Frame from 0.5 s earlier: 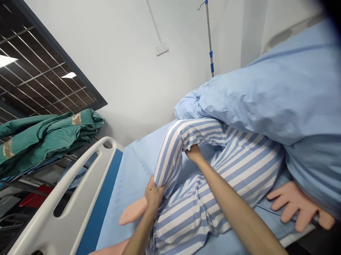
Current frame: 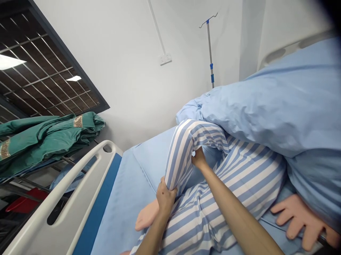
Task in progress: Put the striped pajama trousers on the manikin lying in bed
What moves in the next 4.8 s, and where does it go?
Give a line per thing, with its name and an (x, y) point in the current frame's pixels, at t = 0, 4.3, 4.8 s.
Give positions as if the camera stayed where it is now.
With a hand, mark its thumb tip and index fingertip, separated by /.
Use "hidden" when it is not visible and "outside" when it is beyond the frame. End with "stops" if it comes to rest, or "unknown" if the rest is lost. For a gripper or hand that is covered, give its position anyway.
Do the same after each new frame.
manikin leg in striped pajamas: (186, 133) (175, 171) (175, 171)
left hand: (173, 186)/(166, 177) (140, 222)/(141, 201) unknown
right hand: (189, 152)/(190, 144) (226, 216)/(224, 212) (235, 219)/(228, 214)

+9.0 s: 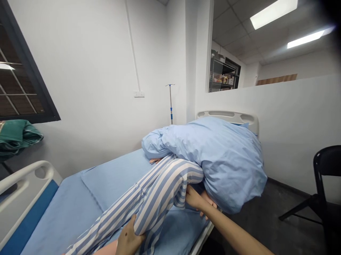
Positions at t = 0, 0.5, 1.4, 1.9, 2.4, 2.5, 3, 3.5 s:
manikin leg in striped pajamas: (176, 176) (168, 192) (158, 223) (159, 214) (177, 174) (179, 173) (178, 183) (162, 216)
right hand: (183, 191)/(175, 187) (177, 206)/(172, 206) (174, 226)/(169, 224) (178, 222)/(172, 213) (184, 193)/(176, 184) (185, 193)/(177, 185) (183, 201)/(176, 193) (175, 226)/(169, 217)

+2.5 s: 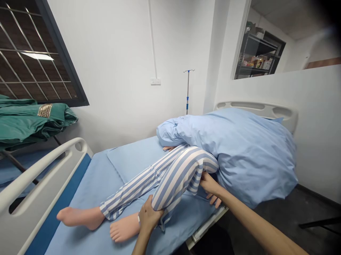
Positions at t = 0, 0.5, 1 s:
manikin leg in striped pajamas: (192, 161) (190, 170) (173, 195)
left hand: (158, 210)/(156, 202) (143, 219)/(144, 208) outside/(118, 234)
right hand: (197, 180)/(189, 171) (194, 186)/(188, 178) (184, 206)/(179, 198)

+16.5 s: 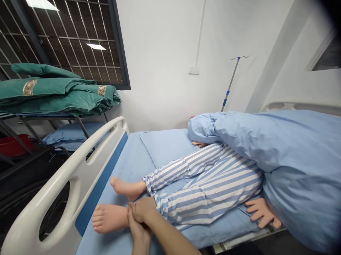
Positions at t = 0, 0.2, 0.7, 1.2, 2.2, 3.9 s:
left hand: (133, 206)/(142, 201) (133, 209)/(141, 203) (138, 210)/(141, 207) (138, 213)/(141, 206) (138, 210)/(144, 212) (102, 210)/(96, 205)
right hand: (130, 205)/(137, 209) (131, 208)/(137, 209) (136, 222)/(136, 210) (133, 220)/(135, 207) (130, 205)/(130, 200) (132, 219)/(135, 210)

